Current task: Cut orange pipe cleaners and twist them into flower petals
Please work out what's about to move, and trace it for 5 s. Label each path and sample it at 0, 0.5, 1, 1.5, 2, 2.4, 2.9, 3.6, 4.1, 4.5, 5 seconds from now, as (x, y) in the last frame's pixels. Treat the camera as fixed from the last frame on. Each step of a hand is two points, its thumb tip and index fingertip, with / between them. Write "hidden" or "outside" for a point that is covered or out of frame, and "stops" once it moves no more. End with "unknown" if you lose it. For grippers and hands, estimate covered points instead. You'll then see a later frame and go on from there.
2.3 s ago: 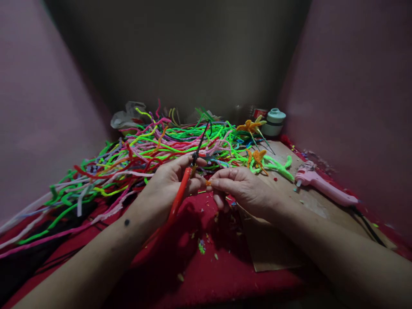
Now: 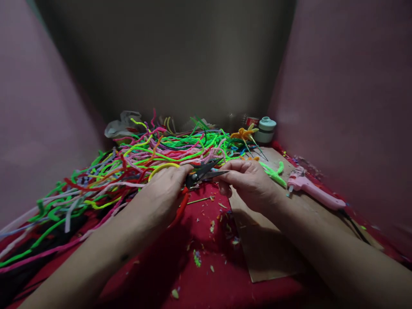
scissors with red and yellow handles: (189, 183) (190, 184) (191, 184) (193, 184) (194, 184) (170, 163) (178, 171) hidden hidden hidden (171, 165)
orange pipe cleaner: (215, 171) (216, 172) (217, 171) (219, 171) (220, 169) (208, 173) (201, 184) (199, 185) (195, 178) (196, 174) (211, 149)
left hand: (183, 187)/(196, 171) (187, 189)/(197, 179) (187, 192)/(200, 178) (187, 191)/(198, 179) (184, 189)/(194, 186) (190, 175)/(186, 160) (198, 188)/(194, 170) unknown
right hand: (217, 174)/(221, 184) (219, 173)/(217, 179) (221, 172)/(219, 180) (222, 171)/(222, 180) (223, 169)/(221, 177) (220, 175)/(220, 180) (207, 191)/(209, 201) (205, 190)/(214, 199) (210, 182)/(208, 193) (217, 171)/(219, 185) (212, 176)/(204, 177)

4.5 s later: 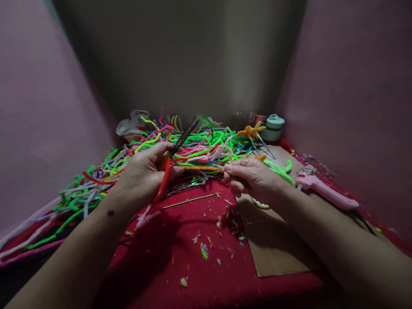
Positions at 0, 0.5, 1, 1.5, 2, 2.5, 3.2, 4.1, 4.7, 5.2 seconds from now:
scissors with red and yellow handles: hidden (180, 160) (179, 160) (180, 161) (192, 171) (183, 168) (183, 165) (184, 164) (189, 166) (202, 178)
orange pipe cleaner: (203, 169) (218, 145) (238, 153) (251, 151) (282, 163) (283, 171) (282, 206) (285, 184) (286, 164) (295, 154)
right hand: (224, 167)/(226, 180) (219, 171)/(211, 172) (224, 164)/(222, 166) (221, 171)/(219, 169) (217, 176)/(217, 185) (219, 174)/(218, 177) (219, 172)/(218, 181) (220, 173)/(219, 177) (223, 167)/(221, 174) (226, 167)/(224, 171)

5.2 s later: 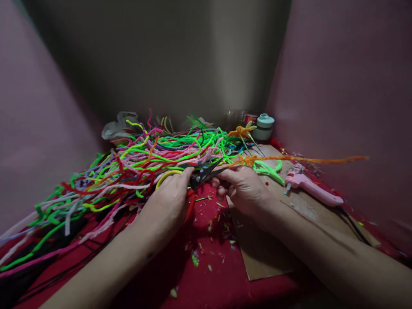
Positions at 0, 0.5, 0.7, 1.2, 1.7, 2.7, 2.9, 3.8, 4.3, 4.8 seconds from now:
orange pipe cleaner: (282, 158) (278, 148) (278, 144) (276, 146) (275, 146) (288, 149) (288, 158) (283, 136) (290, 147) (291, 151)
left hand: (181, 192)/(193, 170) (180, 190)/(191, 168) (178, 190)/(190, 168) (178, 190)/(190, 170) (177, 190)/(191, 173) (177, 186)/(187, 176) (176, 189)/(189, 179) (172, 190)/(184, 175) (172, 194)/(184, 180) (170, 194)/(183, 181)
right hand: (215, 172)/(213, 176) (216, 170)/(214, 175) (215, 171)/(215, 176) (216, 172)/(216, 177) (216, 173)/(218, 178) (216, 167)/(218, 176) (216, 167)/(218, 175) (218, 167)/(220, 181) stops

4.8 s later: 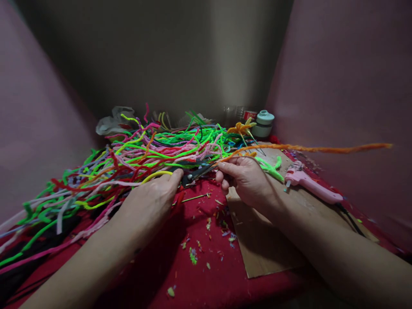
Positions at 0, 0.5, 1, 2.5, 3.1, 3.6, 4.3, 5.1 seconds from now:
scissors with red and yellow handles: (185, 180) (185, 182) (186, 181) (191, 205) stops
orange pipe cleaner: (292, 147) (293, 147) (295, 142) (248, 163) (203, 172) (198, 178) (184, 167) (182, 171)
left hand: (167, 191)/(180, 178) (168, 191)/(180, 182) (170, 191)/(180, 183) (210, 159)/(219, 164) (153, 159)/(163, 168) (153, 138)/(160, 149) (194, 159)/(184, 165) (172, 137)/(167, 150)
right hand: (217, 163)/(218, 180) (217, 162)/(218, 179) (218, 164)/(218, 177) (218, 164)/(210, 174) (217, 164)/(211, 166) (205, 166)/(201, 170) (181, 180)/(187, 190) (189, 190)/(197, 203)

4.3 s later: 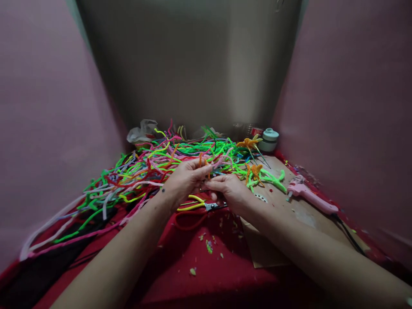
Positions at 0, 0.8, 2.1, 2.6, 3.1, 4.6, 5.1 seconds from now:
orange pipe cleaner: (207, 173) (205, 176) (216, 171) (218, 171) (219, 171) (214, 175) (214, 174)
left hand: (216, 167)/(207, 171) (198, 150)/(195, 160) (224, 177)/(224, 175) (226, 176)/(225, 178) (228, 177)/(225, 180) (222, 173)/(216, 183) (223, 173)/(217, 182)
right hand: (205, 183)/(207, 191) (209, 192)/(215, 202) (220, 181)/(224, 194) (225, 181)/(221, 187) (222, 178)/(221, 184) (216, 189)/(217, 195) (217, 184)/(214, 187)

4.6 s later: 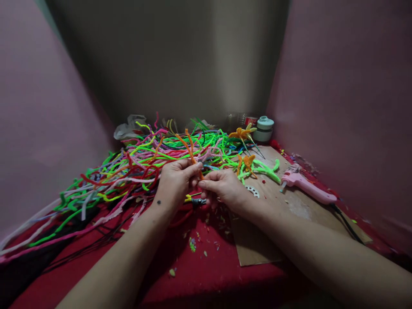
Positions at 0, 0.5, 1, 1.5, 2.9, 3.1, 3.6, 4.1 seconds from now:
orange pipe cleaner: (196, 167) (196, 166) (197, 168) (199, 170) (205, 165) (208, 167) (207, 169) (200, 174)
left hand: (204, 165)/(198, 176) (205, 164)/(198, 175) (207, 167)/(200, 170) (206, 165)/(200, 170) (208, 170)/(207, 172) (204, 169)/(206, 173) (203, 175)/(200, 178) (200, 180)/(195, 186)
right hand: (199, 183)/(200, 190) (201, 177)/(197, 180) (201, 177)/(199, 183) (201, 180)/(199, 183) (207, 174)/(206, 178) (207, 177)/(206, 180) (204, 179)/(207, 184) (205, 184)/(205, 192)

